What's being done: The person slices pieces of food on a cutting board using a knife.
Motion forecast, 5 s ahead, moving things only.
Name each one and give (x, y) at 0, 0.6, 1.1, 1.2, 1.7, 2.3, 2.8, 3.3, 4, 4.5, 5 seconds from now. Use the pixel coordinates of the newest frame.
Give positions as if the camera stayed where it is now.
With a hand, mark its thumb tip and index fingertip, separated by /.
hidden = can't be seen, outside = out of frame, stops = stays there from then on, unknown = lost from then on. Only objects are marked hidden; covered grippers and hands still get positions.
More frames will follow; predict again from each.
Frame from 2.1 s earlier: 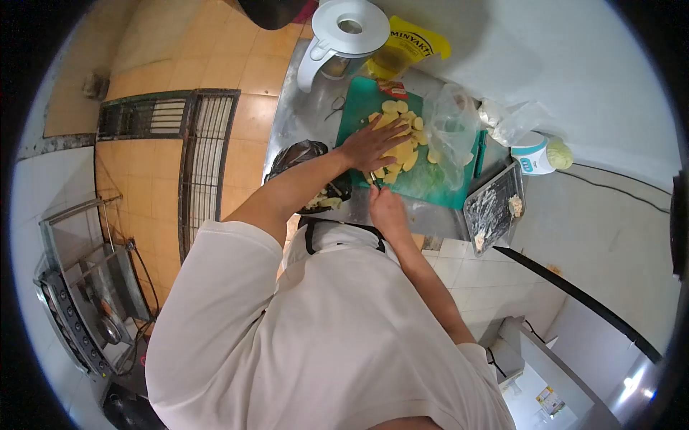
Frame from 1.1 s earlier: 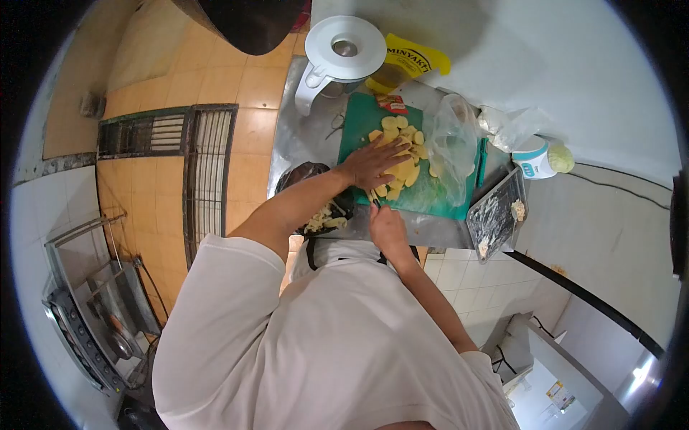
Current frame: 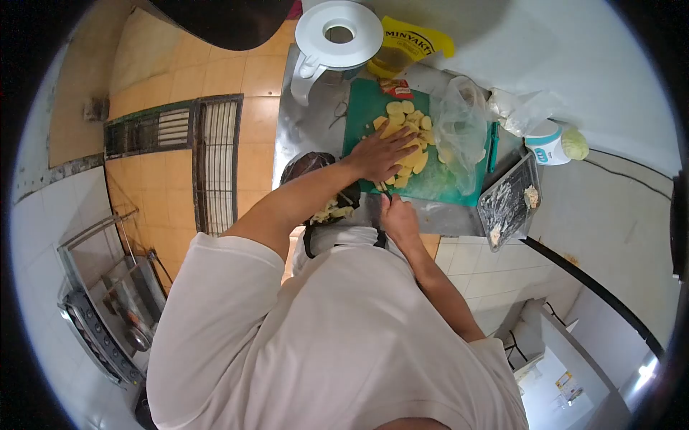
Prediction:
black-handled kitchen knife: (384, 187) (383, 191) (384, 189) (384, 190) (380, 188) (378, 190) (379, 191) (378, 191) (377, 190) (372, 193) (375, 175)
left hand: (401, 167)/(417, 147) (401, 170)/(416, 149) (402, 170)/(416, 149) (401, 168)/(416, 148) (400, 172)/(418, 154) (396, 169)/(417, 158) (398, 171)/(418, 159) (401, 172)/(419, 157) (399, 168)/(417, 156) (394, 170)/(412, 159) (375, 157)/(378, 140)
right hand: (384, 197)/(394, 203) (381, 199)/(391, 201) (384, 197)/(391, 201) (385, 199)/(391, 203) (380, 203)/(388, 203) (378, 202)/(387, 206) (377, 204)/(388, 203) (377, 203)/(387, 201) (376, 202)/(386, 201) (371, 204)/(383, 203) (378, 196)/(380, 200)

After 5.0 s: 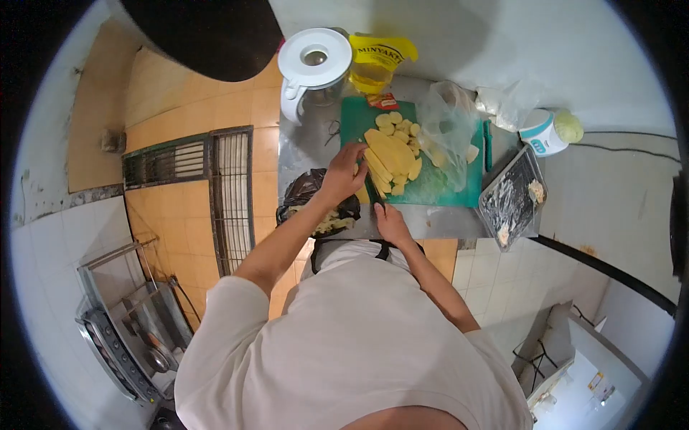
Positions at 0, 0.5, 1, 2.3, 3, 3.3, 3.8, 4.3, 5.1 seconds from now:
black-handled kitchen knife: (372, 185) (380, 185) (426, 176) (468, 182) (457, 183) (457, 197) (438, 201) (434, 195) (429, 194)
stack of long potato slices: (388, 157) (388, 157) (393, 163) (360, 143) stops
left hand: (365, 165)/(366, 149) (365, 202)/(349, 187) (386, 186)/(354, 168) (379, 171)/(396, 150) (403, 179)/(405, 157) (420, 179)/(415, 171) (412, 185)/(413, 169) (419, 183)/(420, 172) (414, 180)/(417, 174)
right hand: (376, 204)/(380, 210) (395, 214)/(396, 223) (433, 207)/(432, 218) (464, 218)/(458, 225) (458, 221)/(455, 227) (460, 234)/(460, 242) (442, 229)/(441, 236) (434, 230)/(439, 207) (430, 233)/(435, 206)

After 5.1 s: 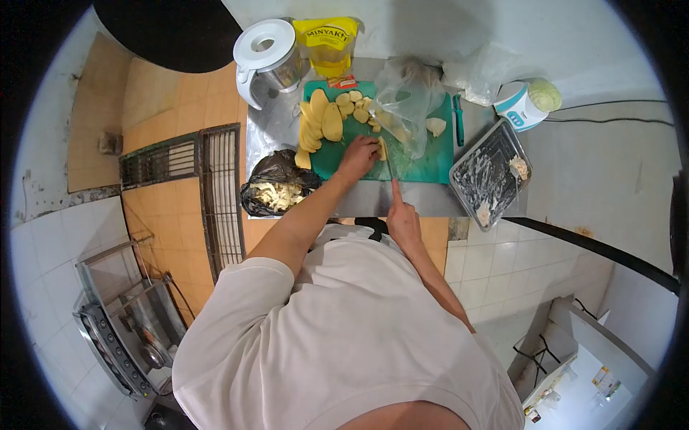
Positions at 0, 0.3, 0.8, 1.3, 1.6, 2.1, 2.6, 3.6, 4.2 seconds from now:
black-handled kitchen knife: (390, 167) (389, 167) (387, 150) (393, 165) (393, 161) (389, 159) stops
right hand: (393, 207)/(396, 179) (391, 208)/(395, 181) (396, 183)/(397, 159) (398, 204)/(401, 178) (396, 200)/(400, 174) (394, 199)/(397, 172) (392, 199)/(397, 175) (390, 204)/(393, 176) (390, 194)/(393, 170)

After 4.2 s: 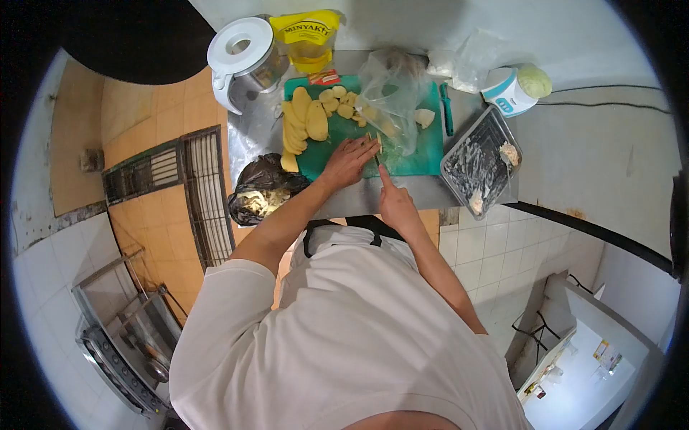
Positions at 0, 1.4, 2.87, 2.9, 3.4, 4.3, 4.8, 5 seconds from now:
left hand: (359, 163)/(378, 144) (350, 170)/(364, 152) (353, 171)/(374, 148) (353, 171)/(375, 148) (351, 169)/(373, 146) (343, 173)/(341, 154) (340, 155)/(334, 146) (336, 144)/(332, 141)
right hand: (383, 192)/(384, 167) (383, 204)/(386, 178) (382, 194)/(383, 168) (382, 194)/(383, 168) (381, 192)/(384, 164) (395, 203)/(396, 178) stops

